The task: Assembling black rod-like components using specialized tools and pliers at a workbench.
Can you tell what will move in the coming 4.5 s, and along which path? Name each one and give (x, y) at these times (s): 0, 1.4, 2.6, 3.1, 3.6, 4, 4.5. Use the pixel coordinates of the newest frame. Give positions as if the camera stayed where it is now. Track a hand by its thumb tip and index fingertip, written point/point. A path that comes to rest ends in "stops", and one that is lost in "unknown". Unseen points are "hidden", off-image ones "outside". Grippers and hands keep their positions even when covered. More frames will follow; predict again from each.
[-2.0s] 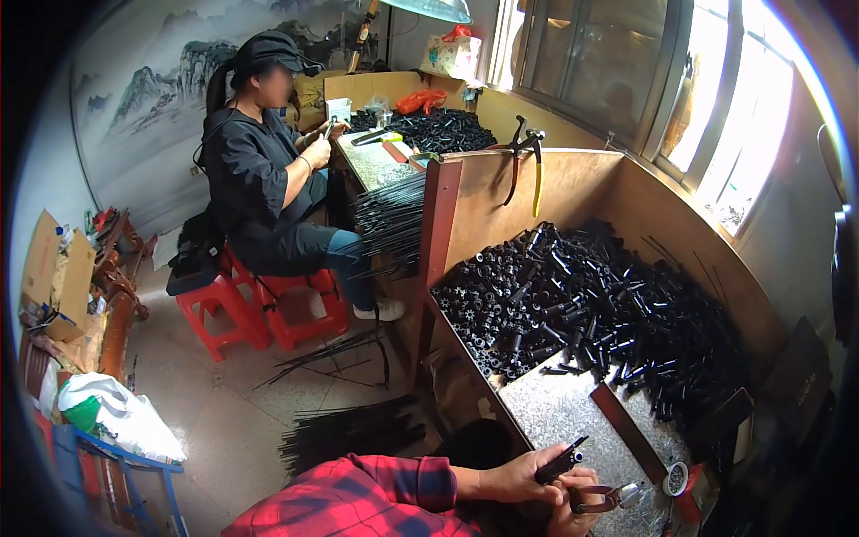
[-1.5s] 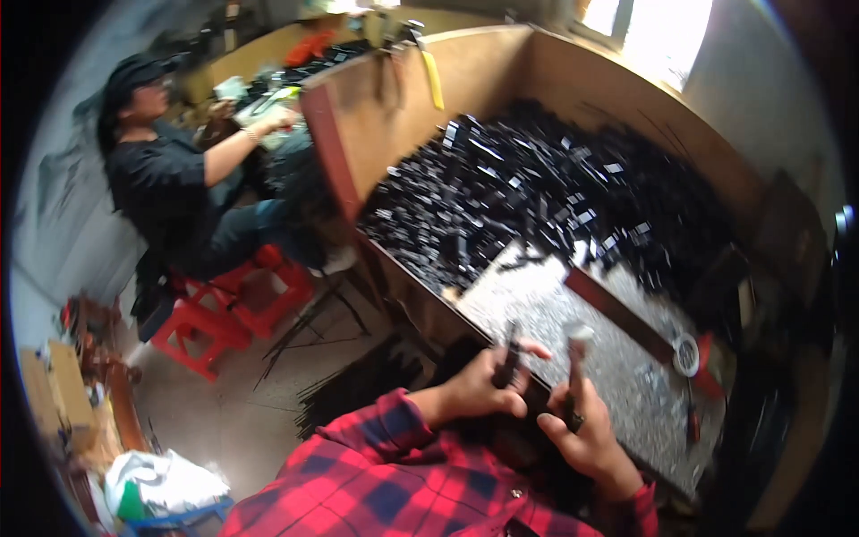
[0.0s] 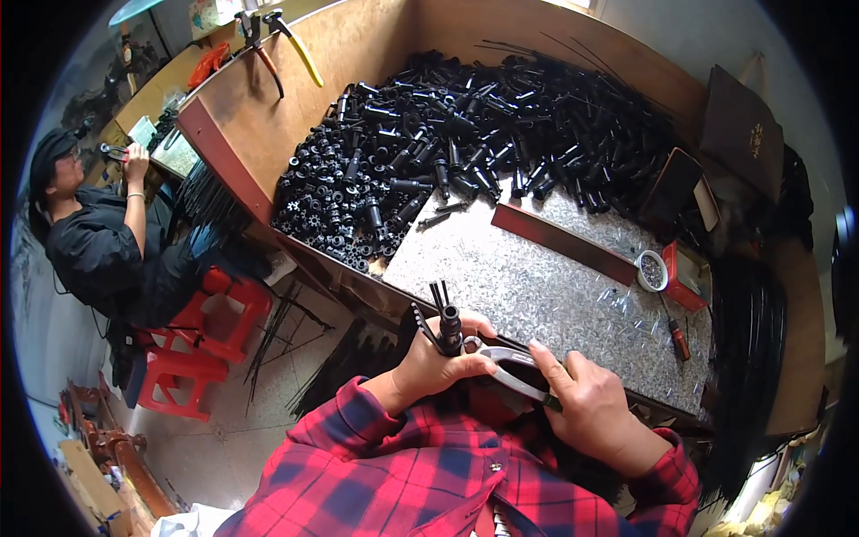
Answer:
green-handled end-cutting pliers: (521, 375) (575, 335) (611, 340) stops
bundle of black umbrella ribs: (444, 342) (366, 296) (549, 372) (546, 398) (565, 386) (565, 373) (568, 354)
left hand: (496, 372)/(490, 337) (313, 267)/(397, 266) (578, 353)/(571, 261) (623, 353)/(625, 345) (631, 359)/(618, 337) (633, 332)/(626, 320) (393, 232)/(391, 226)
right hand: (550, 404)/(538, 347) (578, 366)/(593, 320) (498, 401)/(510, 402) (559, 425)/(550, 385) (601, 376)/(595, 344) (596, 345)/(591, 324) (600, 311)/(598, 304)

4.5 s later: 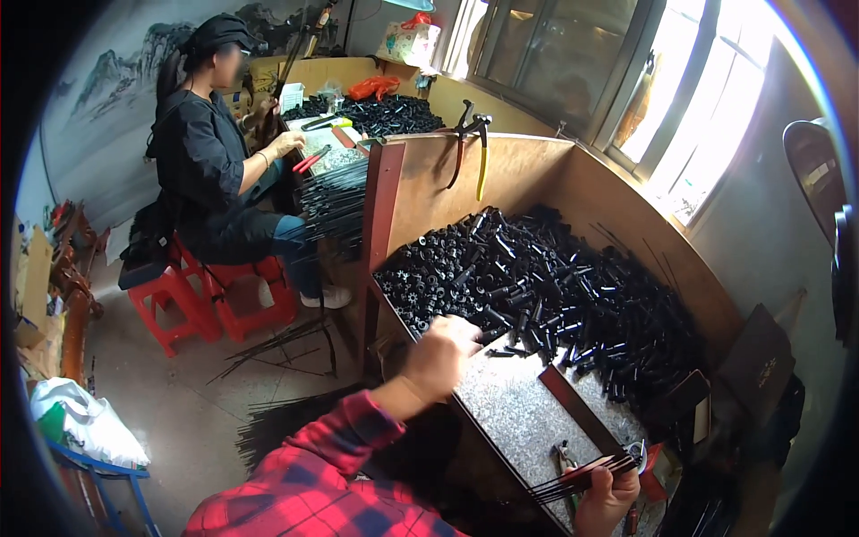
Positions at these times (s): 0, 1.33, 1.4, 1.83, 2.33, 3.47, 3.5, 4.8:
bundle of black umbrella ribs: (557, 487) (565, 469) (563, 467) (562, 467) (571, 462) (560, 461) (560, 461) (561, 473)
black plastic notched cap: hidden (596, 409) (595, 409) (595, 414) (605, 425) (589, 435) (588, 435) (575, 435)
left hand: (478, 347)/(478, 342) (586, 411)/(603, 395) (587, 414)/(604, 397) (579, 423)/(602, 401) (588, 445)/(617, 415) (578, 443)/(598, 426) (579, 442)/(598, 425) (575, 440)/(601, 391)
right hand: (594, 466)/(594, 461) (575, 456)/(579, 444) (574, 455)/(578, 443) (574, 451)/(575, 443) (571, 449)/(572, 439) (554, 453)/(550, 433) (554, 453)/(551, 432) (546, 464)/(541, 459)

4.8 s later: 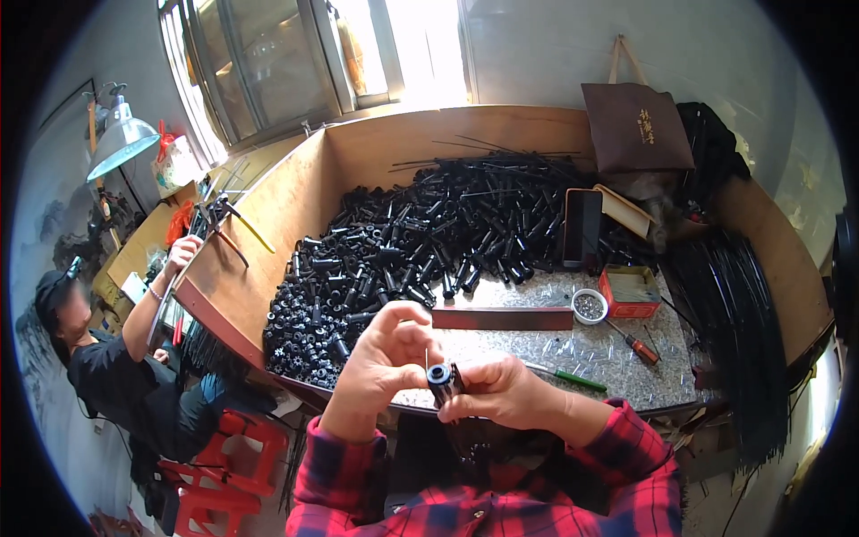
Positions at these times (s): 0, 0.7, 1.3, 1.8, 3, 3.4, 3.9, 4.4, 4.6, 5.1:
bundle of black umbrella ribs: (459, 413) (410, 409) (390, 415) (367, 412) (368, 429) (388, 431) (396, 432) (392, 431) stops
black plastic notched cap: (439, 375) (384, 372) (377, 390) (357, 393) (355, 413) (378, 417) (387, 419) (382, 417) stops
left hand: (430, 384)/(428, 320) (389, 381)/(379, 355) (384, 398)/(380, 375) (380, 394)/(356, 369) (376, 405)/(366, 403) (397, 414)/(386, 409) (413, 417)/(399, 415) (410, 415)/(396, 413) (405, 415)/(392, 412) (403, 417)/(387, 414)
right hand: (440, 416)/(436, 413) (403, 393)/(404, 388) (395, 403)/(407, 395) (386, 409)/(400, 401) (385, 423)/(389, 430) (400, 432)/(400, 427) (428, 426)/(429, 422) (430, 441)/(439, 428) (415, 446)/(416, 427) (419, 442)/(412, 430)

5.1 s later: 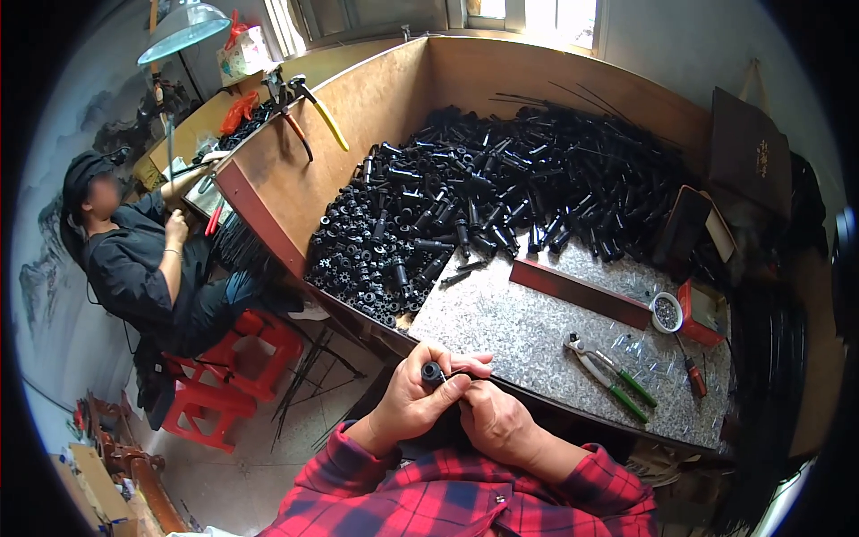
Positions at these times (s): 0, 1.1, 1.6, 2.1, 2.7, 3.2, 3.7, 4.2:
green-handled end-cutting pliers: (611, 379) (611, 379) (601, 371) (601, 373) (573, 394) (601, 378) (585, 402) (550, 473)
bundle of black umbrella ribs: (435, 388) (442, 398) (450, 371) (443, 363) (449, 383) (486, 401) (484, 399) (484, 424)
black plastic notched cap: (432, 373) (438, 386) (448, 361) (441, 353) (450, 375) (485, 392) (483, 391) (483, 418)
left hand: (463, 380)/(446, 371) (470, 389)/(453, 390) (478, 361)/(465, 357) (471, 349)/(461, 351) (481, 370)/(470, 369) (522, 436)/(505, 353) (536, 409)/(512, 371) (498, 469)/(514, 421)
right hand: (464, 406)/(463, 392) (465, 411)/(457, 390) (604, 386)/(618, 377) (604, 393)/(619, 386) (576, 410)/(600, 407) (614, 368)/(634, 362) (594, 399)/(621, 403) (546, 512)/(538, 494)

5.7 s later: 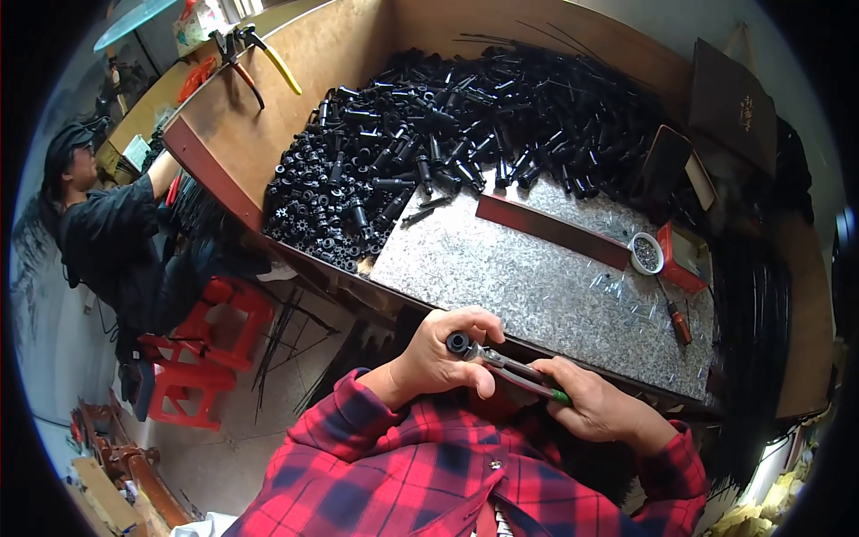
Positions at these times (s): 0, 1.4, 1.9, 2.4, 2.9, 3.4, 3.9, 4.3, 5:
green-handled end-cutting pliers: (530, 379) (623, 239) (623, 233) (632, 228) (551, 337) (542, 356) (502, 391) (491, 303) (488, 355)
bundle of black umbrella ribs: (458, 353) (437, 360) (445, 360) (446, 362) (472, 364) (478, 369) (467, 370) (431, 352) (405, 327)
black plastic notched cap: (458, 344) (436, 353) (445, 354) (447, 355) (471, 356) (477, 362) (466, 364) (431, 345) (401, 321)
left hand: (486, 402)/(498, 338) (481, 400)/(466, 317) (487, 400)/(474, 319) (491, 402)/(471, 316) (520, 408)/(495, 301) (522, 422)/(503, 305) (509, 387)/(495, 309) (482, 397)/(462, 298) (463, 359)/(439, 292)
right hand: (551, 406)/(533, 368) (648, 257)/(647, 254) (638, 254)/(645, 248) (641, 253)/(648, 248) (508, 349)/(510, 344) (498, 367)/(501, 353) (481, 372)/(492, 358) (455, 370)/(476, 348) (523, 379)/(503, 326)

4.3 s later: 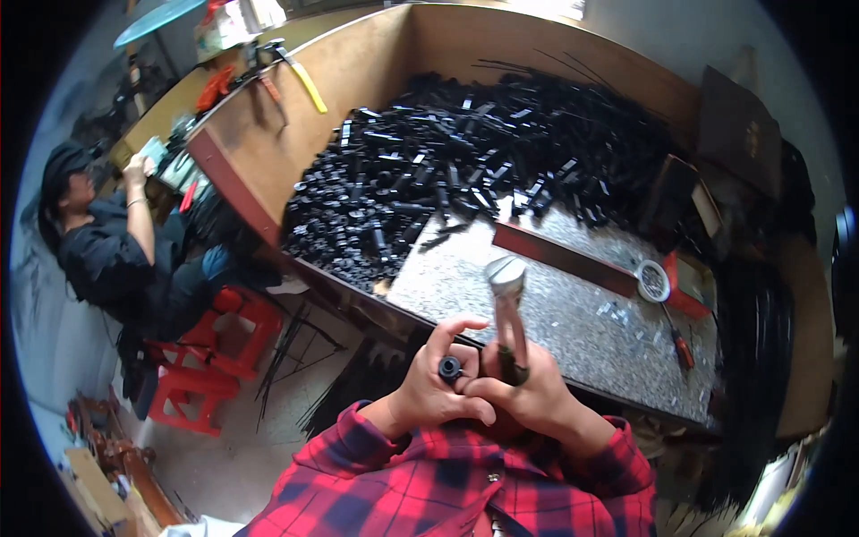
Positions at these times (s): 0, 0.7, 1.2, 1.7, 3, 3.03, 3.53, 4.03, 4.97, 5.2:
green-handled end-cutting pliers: (509, 329) (499, 378) (514, 370) (521, 373) (519, 397) (520, 396) (576, 319) (583, 323) (598, 327) (598, 327)
bundle of black umbrella ribs: (450, 373) (425, 348) (434, 351) (439, 355) (442, 361) (441, 360) (203, 331) hidden hidden hidden
black plastic notched cap: (450, 367) (422, 342) (430, 345) (436, 350) (438, 356) (438, 353) (87, 309) hidden hidden hidden
left hand: (496, 417)/(481, 324) (480, 381)/(459, 317) (489, 377)/(465, 326) (495, 381)/(469, 328) (486, 375)/(473, 335) (481, 368)/(468, 333) (77, 337)/(100, 284) (351, 306)/(354, 310) (456, 341)/(418, 298) (500, 336)/(491, 275)
right hand: (472, 391)/(493, 371) (534, 402)/(518, 351) (546, 381)/(534, 338) (554, 382)/(538, 339) (537, 431)/(531, 369) (537, 431)/(531, 369) (585, 346)/(596, 304) (596, 354)/(600, 312) (742, 403)/(754, 403) (739, 399)/(749, 402)

